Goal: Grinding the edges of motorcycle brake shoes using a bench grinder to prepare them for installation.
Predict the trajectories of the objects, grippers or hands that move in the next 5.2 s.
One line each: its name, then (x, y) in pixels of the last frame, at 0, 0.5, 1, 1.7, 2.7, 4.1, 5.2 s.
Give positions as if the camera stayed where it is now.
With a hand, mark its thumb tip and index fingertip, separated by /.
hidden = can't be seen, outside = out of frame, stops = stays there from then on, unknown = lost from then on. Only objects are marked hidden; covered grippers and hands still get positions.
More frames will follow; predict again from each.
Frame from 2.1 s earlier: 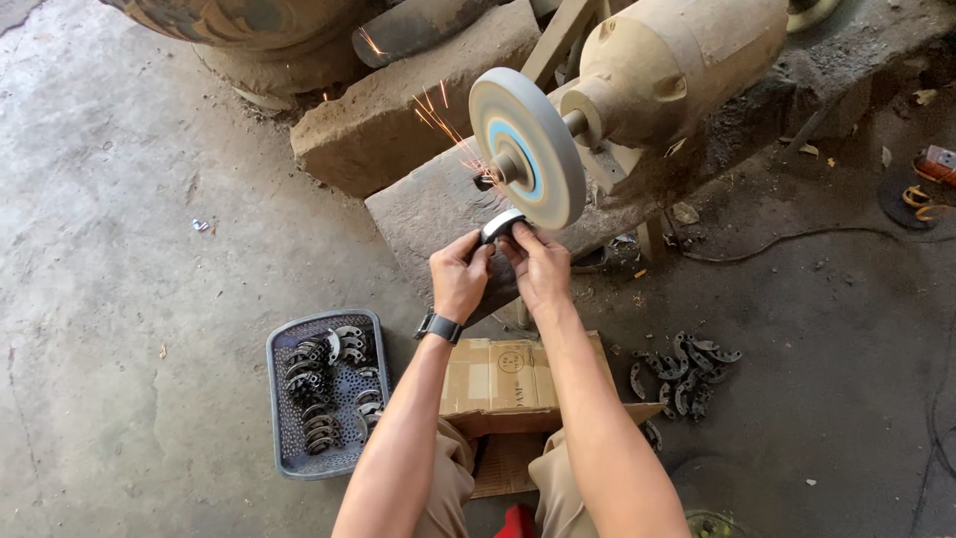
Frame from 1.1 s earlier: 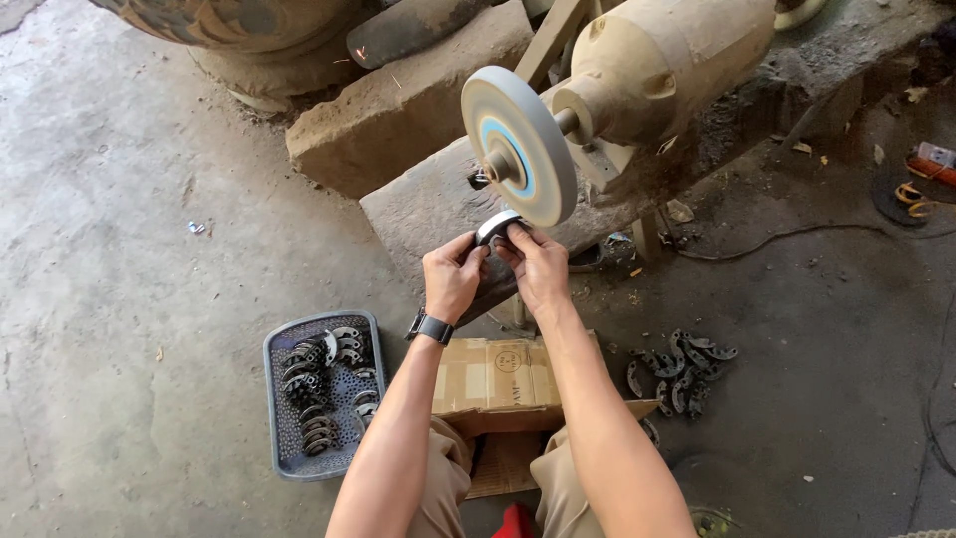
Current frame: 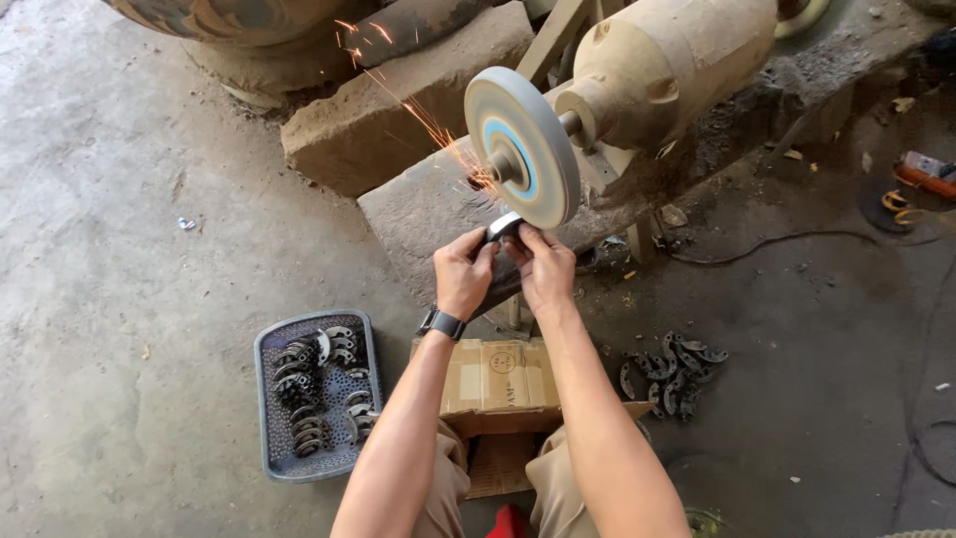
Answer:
curved metal brake shoe: (502, 226) (501, 227) (518, 227) (517, 229) (537, 223) (524, 223) (539, 222)
left hand: (492, 242)/(489, 226) (486, 249)/(485, 236) (514, 246)/(515, 241) (517, 240)/(515, 225) (517, 242)/(515, 228) (509, 244)/(505, 232) (539, 234)/(544, 234)
right hand: (526, 227)/(522, 218) (521, 231)/(515, 225) (542, 223)/(538, 217) (552, 219)/(548, 213) (564, 221)/(560, 211) (546, 224)/(537, 218) (565, 210)/(561, 200)

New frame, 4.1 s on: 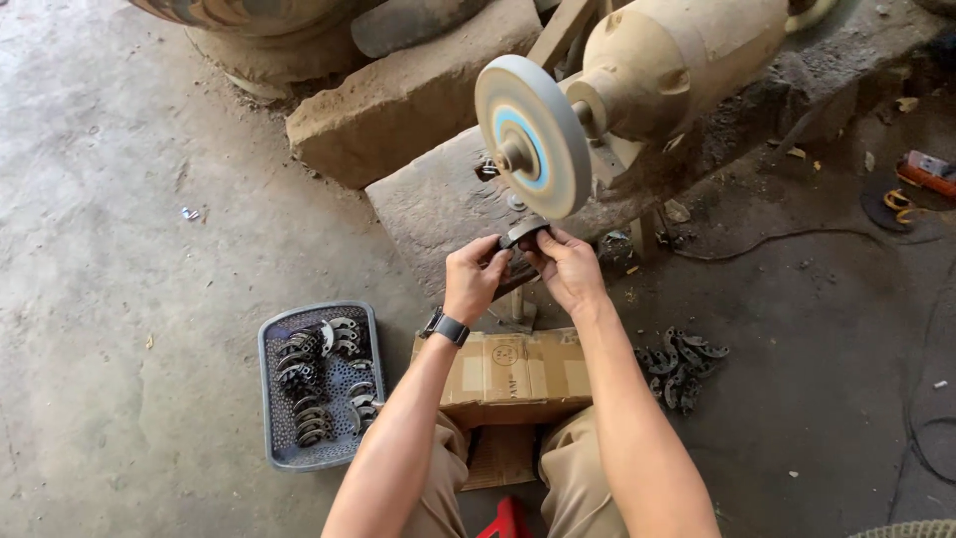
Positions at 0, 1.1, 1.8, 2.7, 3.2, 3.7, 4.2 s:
curved metal brake shoe: (521, 230) (537, 229) (522, 231) (516, 225) (517, 221) (500, 225) (496, 225)
left hand: (506, 252)/(503, 239) (537, 242)/(542, 241) (521, 247)/(524, 244) (498, 243)/(495, 230) (511, 236)/(507, 220) (483, 246)/(480, 231) (485, 247)/(483, 235)
right hand: (544, 230)/(535, 225) (564, 217)/(560, 207) (548, 221)/(543, 214) (538, 230)/(533, 223) (548, 223)/(543, 215) (519, 230)/(513, 223) (516, 230)/(512, 220)

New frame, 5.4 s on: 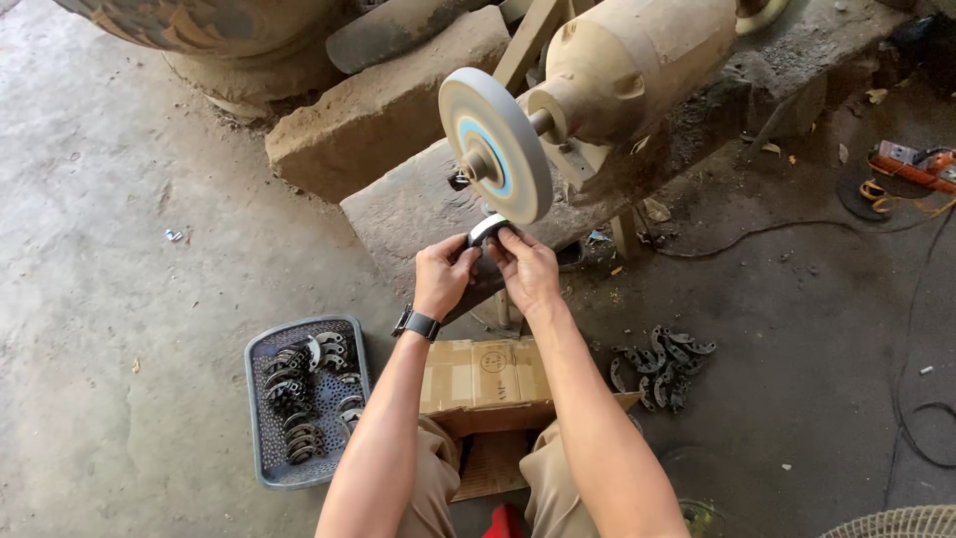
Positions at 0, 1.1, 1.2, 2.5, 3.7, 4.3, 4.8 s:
curved metal brake shoe: (487, 227) (484, 225) (484, 226) (504, 230) (507, 228) (512, 224) (504, 230)
left hand: (475, 250)/(477, 239) (470, 247)/(472, 238) (470, 249)/(472, 240) (484, 248)/(479, 231) (496, 254)/(492, 249) (500, 233)/(499, 214) (489, 242)/(488, 226)
right hand: (506, 232)/(503, 225) (503, 231)/(498, 224) (502, 234)/(498, 226) (521, 240)/(514, 233) (525, 229)/(519, 225) (544, 226)/(537, 219) (529, 226)/(526, 221)

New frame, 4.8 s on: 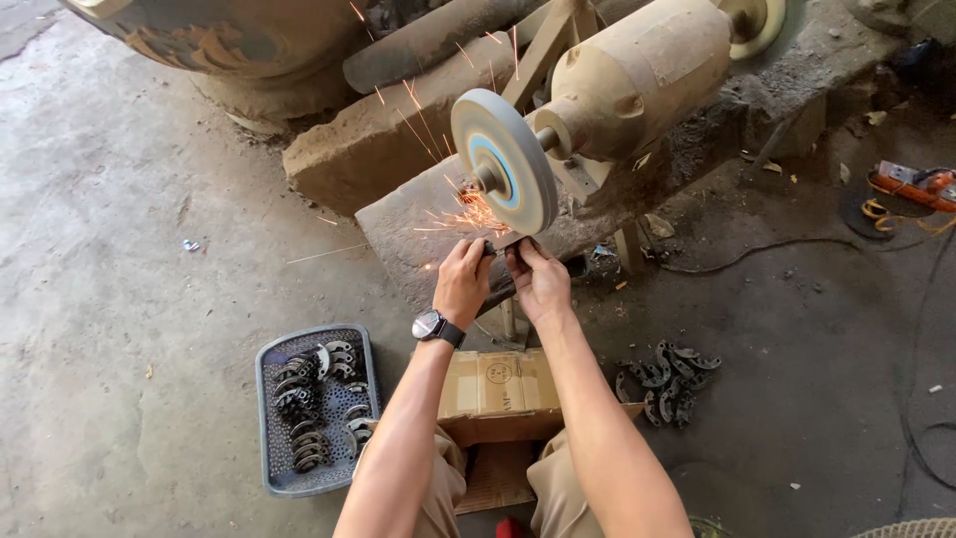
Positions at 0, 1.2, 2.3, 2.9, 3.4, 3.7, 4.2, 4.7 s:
curved metal brake shoe: (503, 245) (330, 387) (329, 328) (342, 386) stops
left hand: (489, 256)/(487, 241) (383, 393)/(376, 367) (352, 349)/(346, 341) (346, 338)/(342, 335) (507, 354)/(513, 337) (683, 414)/(688, 396) (649, 377)/(650, 364) (637, 370)/(638, 358)
right hand: (527, 241)/(524, 236) (380, 335)/(371, 337) (346, 342)/(345, 336) (354, 342)/(354, 337) (560, 325)/(554, 319) (708, 346)/(705, 344) (656, 365)/(669, 377) (655, 378)/(658, 373)

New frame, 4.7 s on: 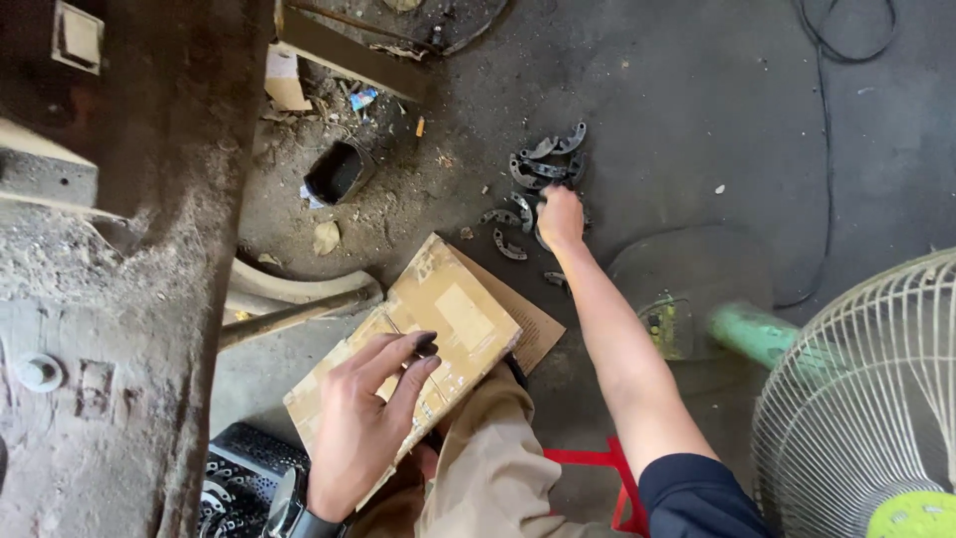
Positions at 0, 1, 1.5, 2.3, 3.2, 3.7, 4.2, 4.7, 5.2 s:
curved metal brake shoe: (550, 194) (237, 319) (127, 399) (127, 387) (95, 415) (103, 398) (101, 408) (106, 410) (115, 412)
left hand: (429, 361)/(425, 334) (248, 519)/(209, 504) (113, 485)/(75, 473) (72, 449)/(67, 439) (79, 462)/(70, 449) (79, 457)/(63, 443) (82, 461)/(70, 447) (103, 450)/(91, 437) (97, 458)/(71, 439)
right hand: (543, 198)/(543, 189) (265, 322)/(242, 290) (185, 345)/(173, 334) (179, 331)/(170, 312) (148, 359)/(129, 339) (157, 345)/(139, 328) (150, 361)/(136, 346) (133, 367)/(113, 353) (146, 363)/(132, 348)

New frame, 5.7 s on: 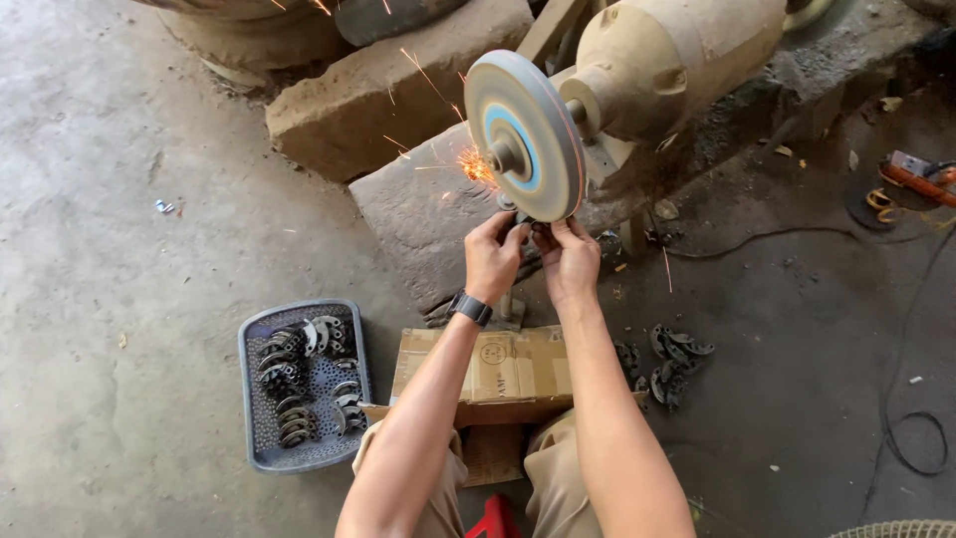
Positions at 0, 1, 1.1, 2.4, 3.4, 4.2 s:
curved metal brake shoe: (530, 223) (505, 222) (510, 228) (536, 226) (497, 217) (503, 221)
left hand: (523, 226)/(520, 215) (499, 243)/(497, 233) (505, 240)/(502, 226) (531, 241)/(523, 248) (482, 239)/(482, 228) (497, 240)/(495, 230)
right hand: (559, 214)/(552, 205) (527, 218)/(521, 214) (534, 220)/(528, 213) (558, 218)/(553, 211) (515, 219)/(510, 211) (528, 219)/(522, 213)

